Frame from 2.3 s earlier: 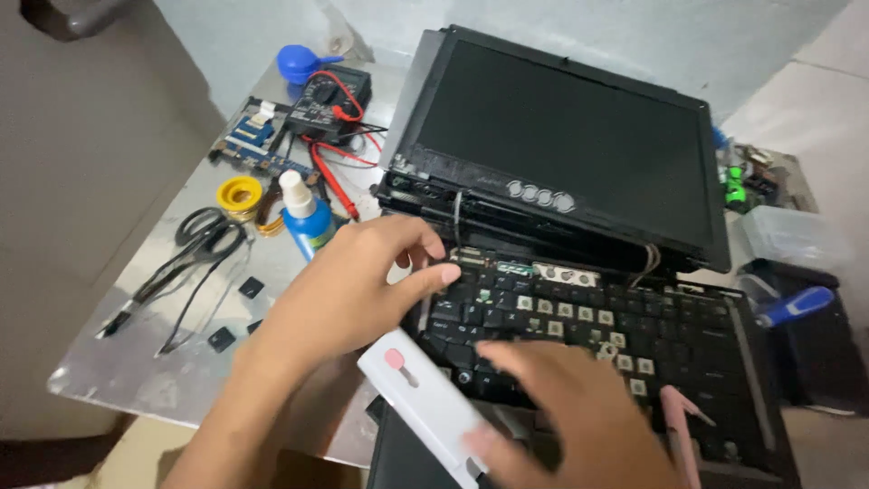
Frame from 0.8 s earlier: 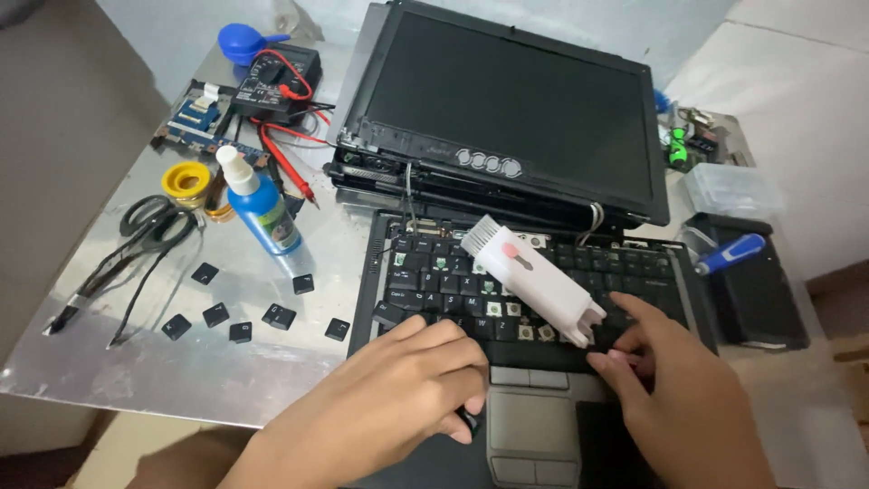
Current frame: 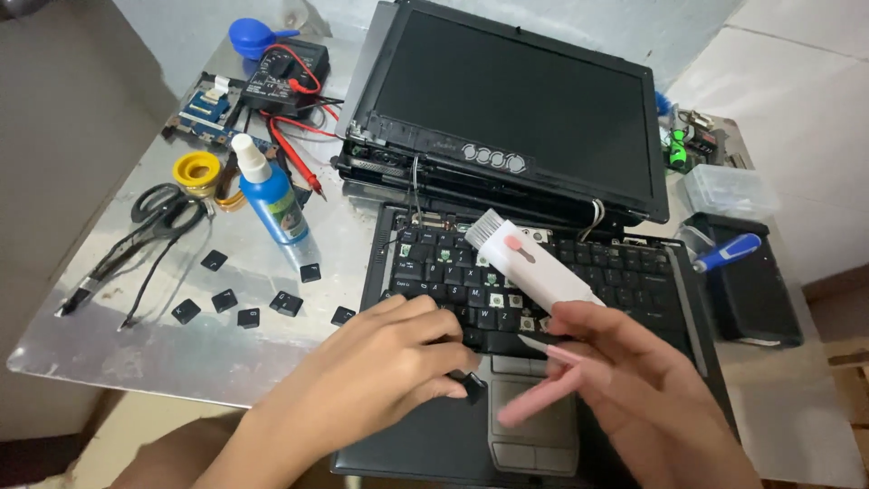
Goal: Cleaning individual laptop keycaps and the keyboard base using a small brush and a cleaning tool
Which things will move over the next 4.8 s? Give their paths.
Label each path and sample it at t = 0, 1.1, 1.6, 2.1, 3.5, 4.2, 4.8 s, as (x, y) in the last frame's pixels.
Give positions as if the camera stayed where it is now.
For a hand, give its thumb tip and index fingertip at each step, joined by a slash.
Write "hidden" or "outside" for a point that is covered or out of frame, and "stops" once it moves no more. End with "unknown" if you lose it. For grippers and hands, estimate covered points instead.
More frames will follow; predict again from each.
pink cleaning pen: (550, 390) (569, 426) (585, 386) (584, 422) (579, 429) (582, 401) (565, 430)
left hand: (468, 391)/(470, 366) (486, 360)/(483, 365) (483, 365)/(483, 352) (467, 389)/(479, 367) (473, 396)/(478, 379) stops
right hand: (586, 360)/(567, 315) (543, 408)/(515, 353) (561, 368)/(531, 376) (534, 403)/(529, 398) (541, 426)/(514, 405) (522, 383)/(521, 393) (524, 419)/(507, 403)

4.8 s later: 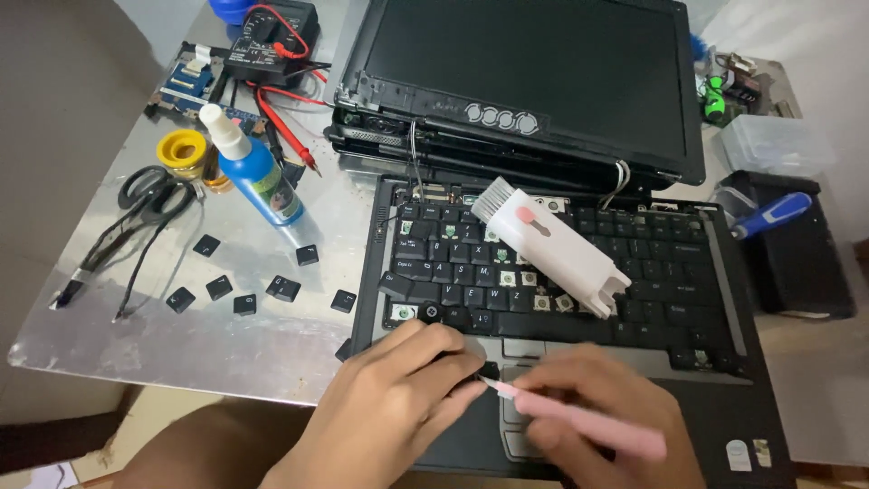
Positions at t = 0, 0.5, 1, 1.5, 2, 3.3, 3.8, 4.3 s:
pink cleaning pen: (577, 417) (598, 371) (595, 378) (596, 374) (596, 372) (609, 368) (605, 369) (604, 373)
left hand: (481, 387)/(481, 366) (478, 382)/(478, 359) (473, 367)/(475, 358) (486, 380)/(482, 358) stops
right hand: (531, 406)/(514, 387) (565, 372)/(559, 366) (559, 372)/(556, 370) (559, 370)/(553, 369) (570, 357)/(565, 363) (564, 356)/(573, 353) (555, 358)/(561, 357) (555, 354)/(554, 353)

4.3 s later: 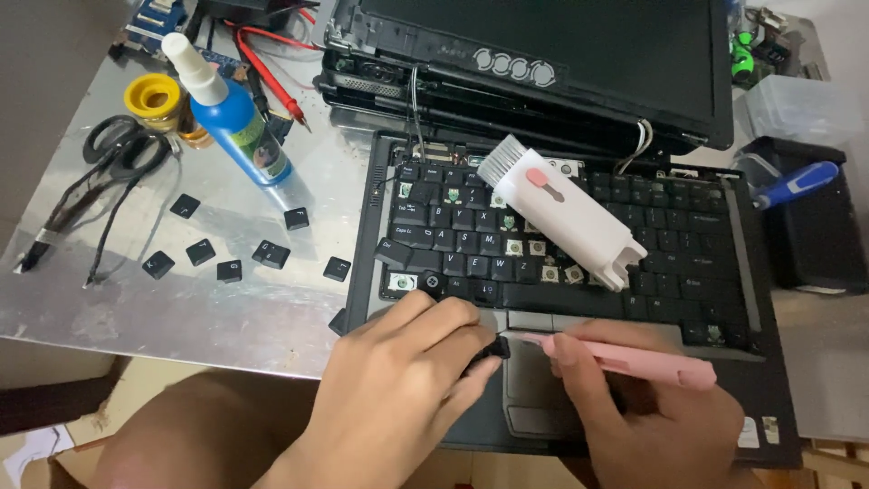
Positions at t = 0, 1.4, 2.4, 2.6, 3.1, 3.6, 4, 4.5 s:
pink cleaning pen: (618, 357) (624, 360) (600, 374) (615, 371) (586, 409) (613, 367) (614, 372) (619, 371)
right hand: (565, 336)/(563, 335) (565, 337)/(567, 340) (539, 361)/(541, 349) (553, 351)/(549, 347) (515, 378)/(516, 371) (545, 348)/(545, 340) (542, 351)/(544, 341) (548, 347)/(550, 339)

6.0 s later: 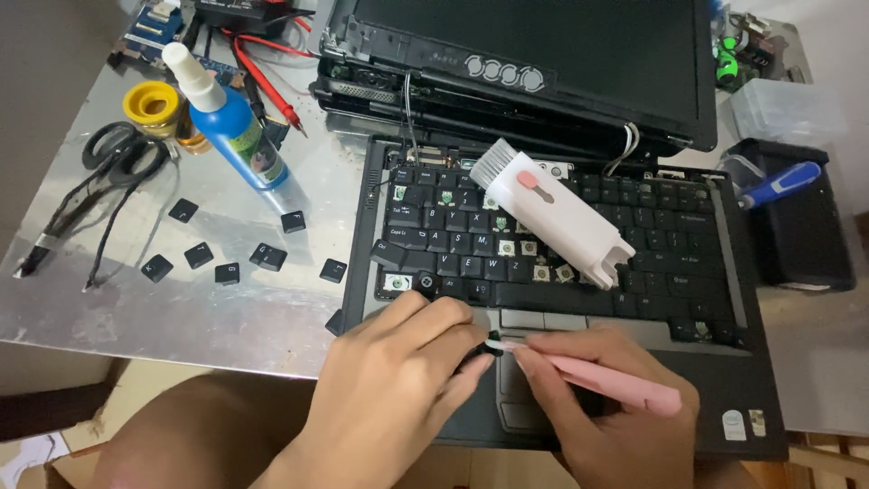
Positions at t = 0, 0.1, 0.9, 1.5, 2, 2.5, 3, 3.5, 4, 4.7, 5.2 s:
pink cleaning pen: (588, 375) (592, 373) (593, 380) (606, 383) (601, 381) (604, 368) (601, 361) (589, 368) (605, 366) (607, 398) (591, 379)
black keycap: (492, 342) (492, 343) (490, 342) (490, 346) (490, 345) (490, 352) (496, 335) (479, 361) (469, 345) (471, 347) (482, 350)
left hand: (485, 354)/(480, 333) (486, 354)/(480, 335) (486, 354)/(480, 333) (485, 354)/(479, 335) (483, 356)/(478, 338) (482, 356)/(487, 337) (449, 326)/(466, 318) (461, 346)/(476, 350) (478, 360)/(457, 321) (470, 354)/(464, 336) (467, 356)/(452, 357)
right hand: (528, 349)/(529, 341) (530, 353)/(528, 344) (530, 357)/(528, 351) (536, 361)/(537, 347) (536, 356)/(533, 346) (537, 345)/(534, 335) (539, 344)/(536, 336) (529, 354)/(526, 347) (543, 344)/(543, 336) (532, 379)/(537, 355) (531, 374)/(539, 367)

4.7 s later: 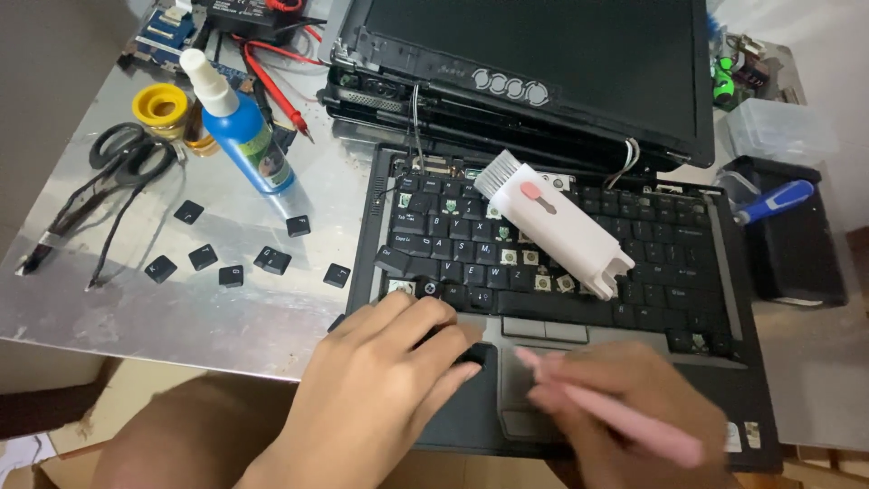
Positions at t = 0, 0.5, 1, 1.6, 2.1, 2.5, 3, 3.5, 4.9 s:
pink cleaning pen: (608, 407) (592, 389) (587, 391) (585, 414) (587, 420) (587, 416) (588, 418) (599, 370) (596, 415)
left hand: (473, 361)/(467, 343) (469, 363)/(455, 364) (469, 359)/(455, 364) (479, 360)/(456, 367) (474, 360)/(459, 364) stops
right hand: (534, 387)/(539, 364) (532, 383)/(540, 375) (534, 387)/(537, 370) (535, 407)/(535, 400) (540, 411)/(535, 415) (540, 406)/(538, 418) (535, 411)/(534, 420) (541, 367)/(539, 342) (532, 404)/(533, 376)

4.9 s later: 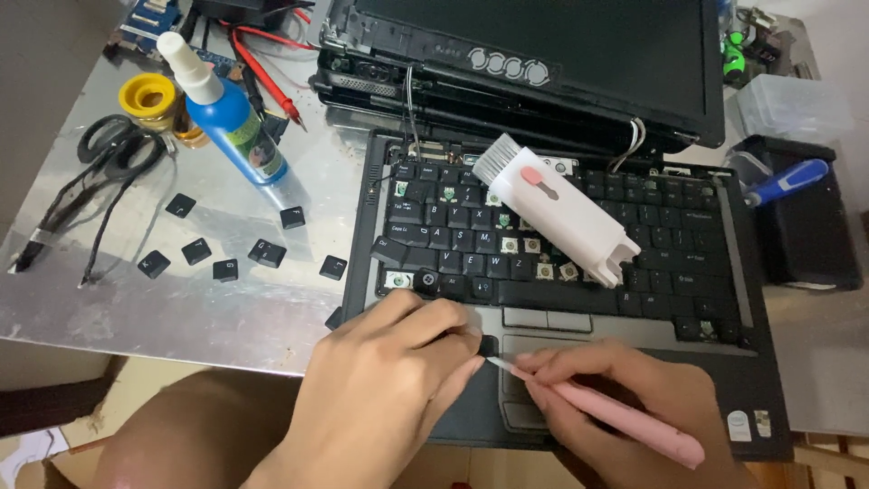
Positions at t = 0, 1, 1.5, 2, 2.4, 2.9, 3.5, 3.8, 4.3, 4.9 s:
pink cleaning pen: (599, 407) (590, 407) (587, 415) (583, 401) (587, 401) (582, 403) (596, 399) (590, 394) (600, 392) (605, 391)
right hand: (532, 396)/(533, 368) (525, 387)/(520, 364) (518, 389)/(519, 373) (519, 380)/(517, 357) (522, 377)/(521, 355) (514, 376)/(517, 359) (529, 370)/(531, 351) (525, 362)/(528, 347) (530, 364)/(531, 342) (535, 364)/(536, 347)

